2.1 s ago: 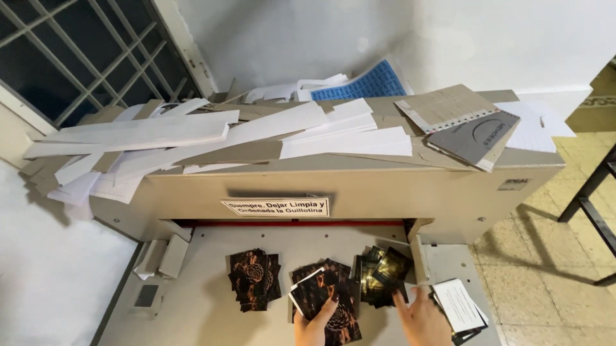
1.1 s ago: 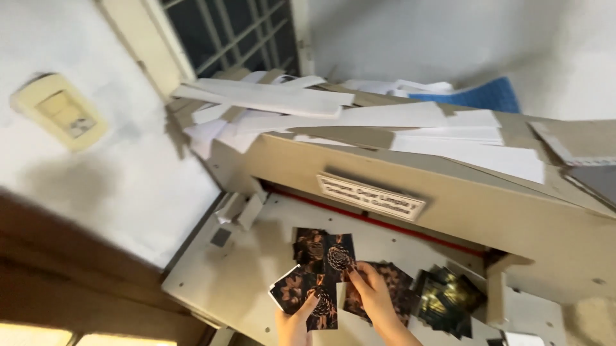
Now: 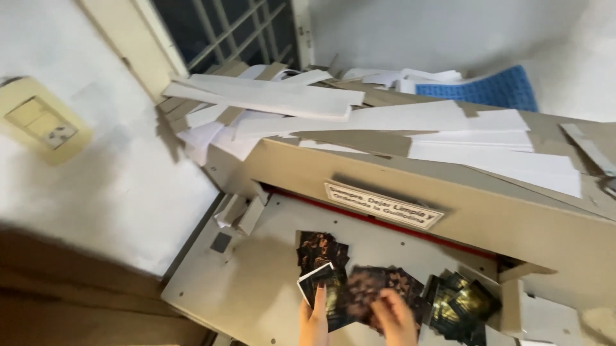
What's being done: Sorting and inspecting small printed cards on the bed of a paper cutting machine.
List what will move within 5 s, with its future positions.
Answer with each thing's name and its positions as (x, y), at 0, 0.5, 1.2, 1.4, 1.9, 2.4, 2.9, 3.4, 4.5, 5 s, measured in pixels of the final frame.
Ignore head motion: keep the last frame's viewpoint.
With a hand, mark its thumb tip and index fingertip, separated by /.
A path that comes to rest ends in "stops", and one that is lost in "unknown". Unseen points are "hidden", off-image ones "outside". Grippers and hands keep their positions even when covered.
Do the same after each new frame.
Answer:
stack of printed cards: (322, 293) (354, 293) (408, 294) (418, 291) (414, 287) (415, 288) (379, 307) (371, 306) (340, 308) (411, 335)
dark card with copper leaves: (366, 291) (402, 314) hidden hidden hidden hidden hidden hidden hidden hidden
green and gold card: hidden hidden (423, 317) (445, 319) hidden hidden hidden hidden hidden hidden
green and gold card: hidden hidden hidden hidden (426, 306) (434, 308) (391, 327) (392, 334) (462, 305) (465, 305)
left hand: (325, 286)/(323, 283) (371, 294)/(356, 283) (424, 295)/(412, 283) (428, 285)/(423, 284) (435, 300)/(421, 280) (418, 312)/(421, 302) outside (376, 330)/(386, 318) (347, 319)/(336, 297) (402, 335)/(411, 302)
right hand: (373, 299)/(373, 301) (410, 309)/(414, 307) (471, 325)/(475, 329) (463, 323)/(462, 336) (449, 328)/(453, 319) (455, 319)/(455, 312) outside/(391, 300) (398, 323)/(400, 305) (444, 316)/(468, 291) outside/(426, 340)

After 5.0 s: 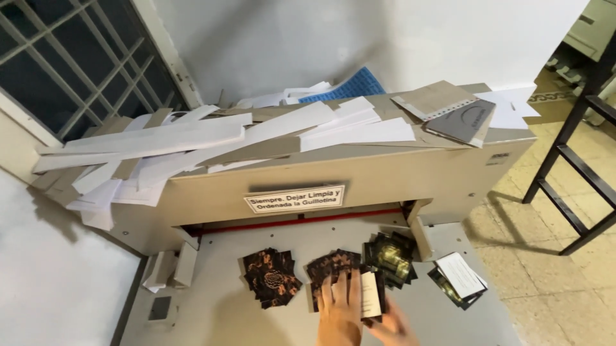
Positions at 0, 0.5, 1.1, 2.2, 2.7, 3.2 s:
stack of printed cards: (364, 295) (413, 292) (435, 303) (419, 289) (408, 295) (398, 281)
left hand: (358, 298)/(355, 268) (422, 313)/(394, 268) (393, 285)/(405, 276) (428, 290)/(413, 278) (399, 293)/(396, 283) (391, 274)/(382, 269)
right hand: (364, 314)/(377, 294) (424, 305)/(413, 287) (444, 311)/(434, 299) (418, 301)/(410, 284) (401, 304)/(404, 275) (401, 282)/(394, 265)

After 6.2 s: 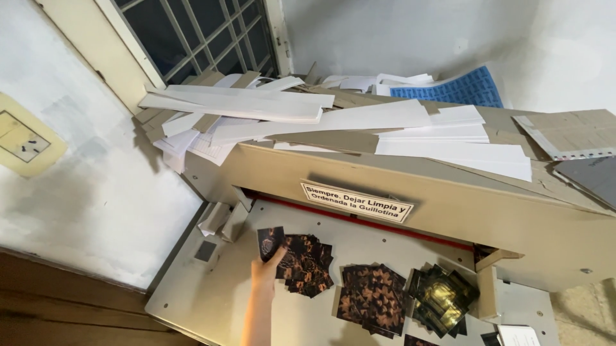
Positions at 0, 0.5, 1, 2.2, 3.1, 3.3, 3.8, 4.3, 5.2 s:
stack of printed cards: hidden hidden (414, 342) (338, 291) (264, 294) (262, 296) (270, 281) (268, 276) (263, 279)
dark card with spiral pendant: (271, 244) (275, 248) (291, 263) (291, 263) hidden hidden hidden hidden hidden
dark card with spiral pendant: hidden hidden hidden (348, 294) (317, 265) (313, 267) hidden hidden hidden
dark card with spiral pendant: hidden hidden hidden hidden (274, 293) (275, 295) (299, 277) (303, 276) (321, 269)
left hand: (286, 248)/(279, 248) (284, 254)/(280, 252) (374, 313)/(376, 299) (339, 293)/(332, 288) (271, 293)/(263, 288) (272, 294)/(262, 292) (272, 278)/(275, 273) (290, 276)/(284, 272) (267, 275)/(271, 271)

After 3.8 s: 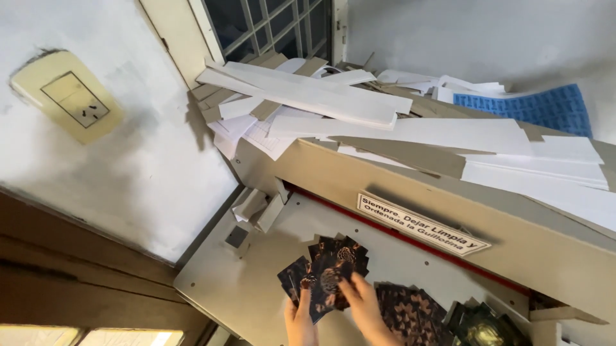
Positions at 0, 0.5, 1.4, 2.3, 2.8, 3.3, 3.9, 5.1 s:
stack of printed cards: (301, 284) (300, 277) (295, 281) (408, 306) (368, 299) (367, 309) (373, 307) (391, 314)
dark card with spiral pendant: (330, 284) (335, 283) (356, 281) hidden hidden hidden hidden hidden
green and gold card: hidden (303, 280) (304, 284) outside outside stops
dark card with copper leaves: hidden hidden hidden hidden (438, 313) (415, 331) hidden hidden
left hand: (304, 282)/(306, 275) (324, 283)/(316, 276) (300, 278)/(304, 274) (424, 317)/(416, 305) (374, 301)/(364, 292) (359, 295)/(347, 307) (385, 316)/(372, 297) (391, 316)/(385, 310)
right hand: (340, 281)/(336, 284) (349, 276)/(352, 277) (354, 277)/(358, 266) outside/(511, 334) (457, 312)/(450, 312) (425, 334)/(436, 329) (418, 320)/(421, 308) (422, 323)/(424, 320)

